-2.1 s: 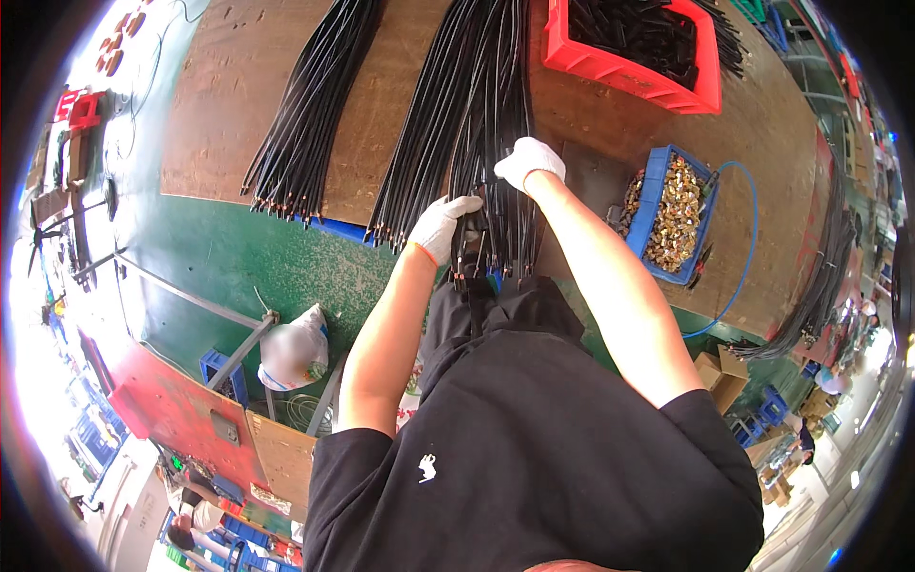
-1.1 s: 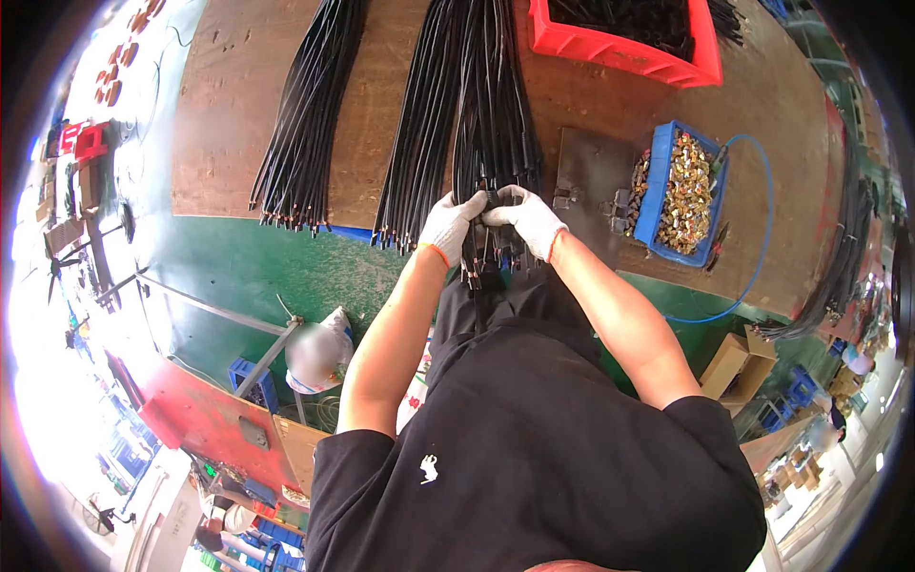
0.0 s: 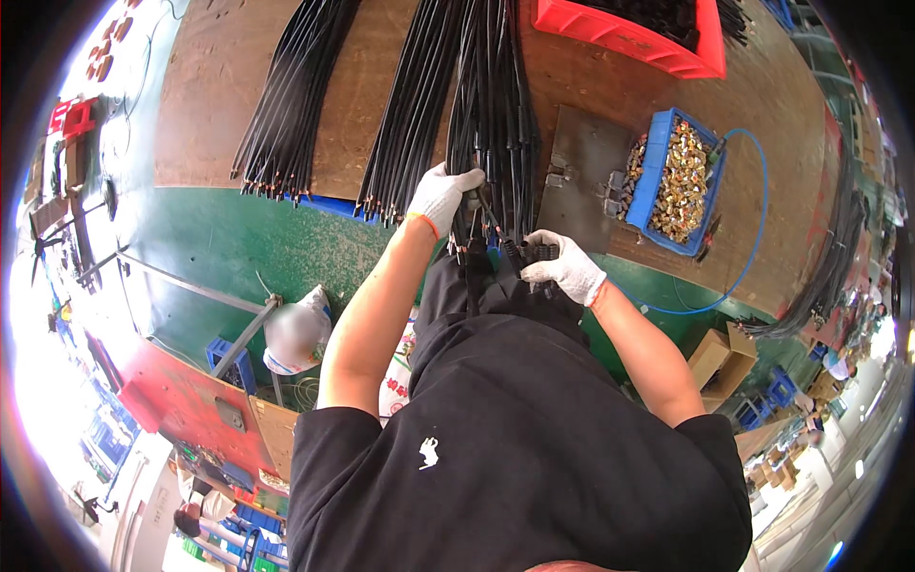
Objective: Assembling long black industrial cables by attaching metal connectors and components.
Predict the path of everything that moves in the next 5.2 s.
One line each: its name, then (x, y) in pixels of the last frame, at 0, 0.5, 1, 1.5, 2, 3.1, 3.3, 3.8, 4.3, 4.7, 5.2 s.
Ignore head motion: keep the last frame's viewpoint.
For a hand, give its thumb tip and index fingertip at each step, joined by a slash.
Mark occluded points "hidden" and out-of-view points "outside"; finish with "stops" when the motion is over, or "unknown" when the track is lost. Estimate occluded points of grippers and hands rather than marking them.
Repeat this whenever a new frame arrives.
bunch of long black cables: (475, 117) (476, 115) (465, 109) (460, 104) (463, 99) (458, 107) (465, 110) (469, 117) (471, 121) (474, 116) (461, 104)
handful of black rubber sleeves: (535, 259) (528, 261) (487, 210) (485, 198) (501, 198) (511, 166) (513, 186) (508, 239) (511, 256) (511, 252) (477, 137)
left hand: (485, 175)/(484, 173) (486, 177)/(482, 174) (468, 168)/(469, 176) (464, 154)/(454, 143) (464, 136)/(441, 128) (461, 151)/(445, 152) (466, 155)/(470, 162) (472, 170)/(473, 168) (480, 171)/(478, 170) (484, 171)/(479, 172) (455, 158)/(451, 170)
right hand: (529, 274)/(526, 250) (521, 275)/(518, 255) (475, 212)/(475, 202) (474, 196)/(478, 191) (495, 197)/(498, 194) (506, 157)/(507, 155) (501, 189)/(502, 179) (499, 253)/(500, 232) (503, 272)/(505, 252) (494, 261)/(492, 252) (462, 136)/(475, 135)

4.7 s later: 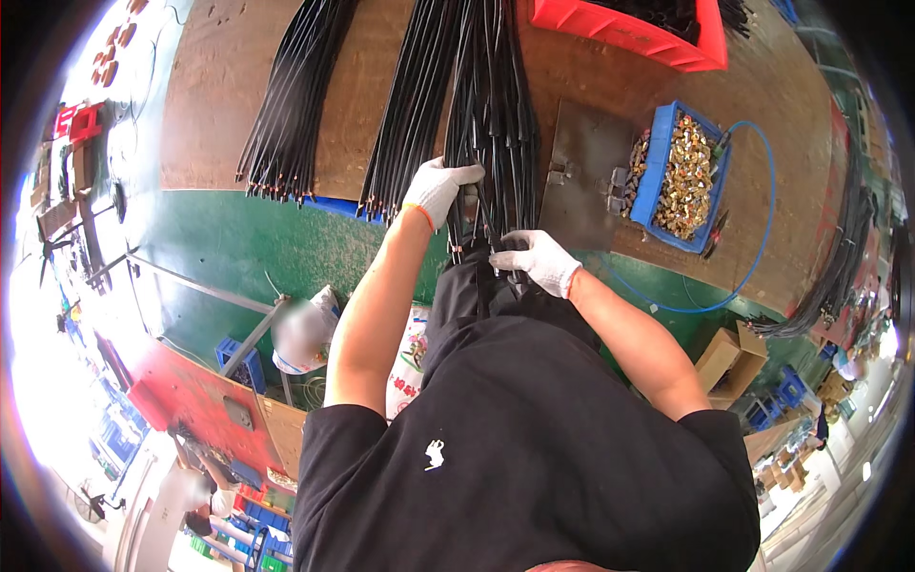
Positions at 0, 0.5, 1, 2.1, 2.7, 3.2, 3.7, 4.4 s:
handful of black rubber sleeves: (513, 250) (478, 136) (490, 148) (521, 231) (506, 205) (492, 184) (496, 131) (519, 203)
left hand: (484, 169)/(480, 170) (455, 157)/(451, 169) (480, 164)/(480, 169) (478, 166)/(477, 176) (488, 163)/(488, 167) (470, 154)/(469, 168) (479, 156)/(480, 167) (483, 163)/(484, 160)
right hand: (495, 260)/(495, 250) (463, 135)/(476, 134) (472, 146)/(476, 144) (514, 243)/(514, 225) unknown

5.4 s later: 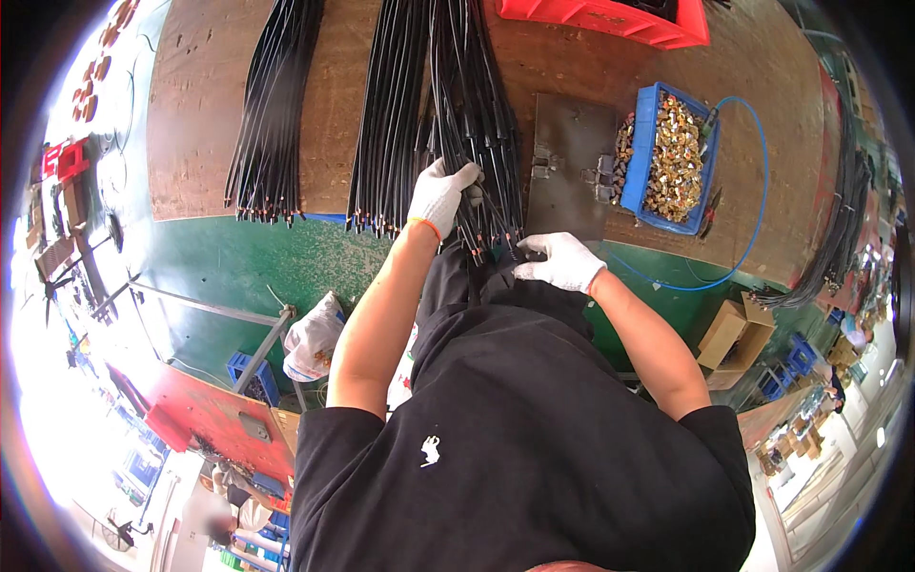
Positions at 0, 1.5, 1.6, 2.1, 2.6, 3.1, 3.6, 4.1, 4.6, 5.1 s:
handful of black rubber sleeves: (529, 256) (489, 151) (488, 166) (522, 245) (504, 215) (449, 131) (499, 154) (511, 216) (540, 255) (539, 254)
left hand: (481, 168)/(478, 168) (468, 165)/(475, 166) (457, 167)/(466, 167) (469, 164)/(470, 171) (478, 164)/(478, 168) (450, 175)/(443, 172) (434, 178)/(427, 187) (462, 173)/(466, 182) (477, 170)/(479, 180) (482, 172)/(481, 178)
right hand: (523, 272)/(523, 251) (477, 152)/(472, 150) (481, 176)/(480, 164) (517, 261)/(512, 234) (493, 224)/(494, 206) (434, 137)/(451, 121) (491, 138)/(489, 138) (507, 224)/(504, 203) (537, 271)/(531, 244) (534, 273)/(531, 244)

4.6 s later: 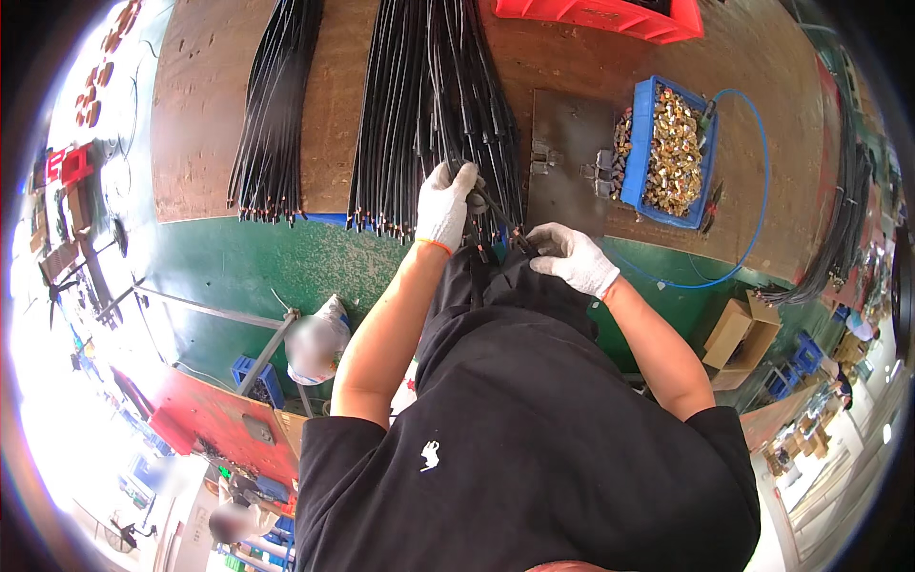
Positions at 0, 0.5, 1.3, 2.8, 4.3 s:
bunch of long black cables: (456, 117) (453, 112) (444, 104) (455, 88) (456, 92)
handful of black rubber sleeves: (540, 250) (539, 250) (477, 114) (541, 216) (494, 155)
left hand: (475, 165)/(478, 175) (481, 168)/(480, 174) (441, 168)/(444, 189) (473, 156)/(485, 172) (513, 206)/(518, 210)
right hand: (538, 266)/(531, 239) (535, 268)/(531, 240) (466, 114)/(476, 109) (545, 227)/(532, 200) (480, 152)/(481, 156)

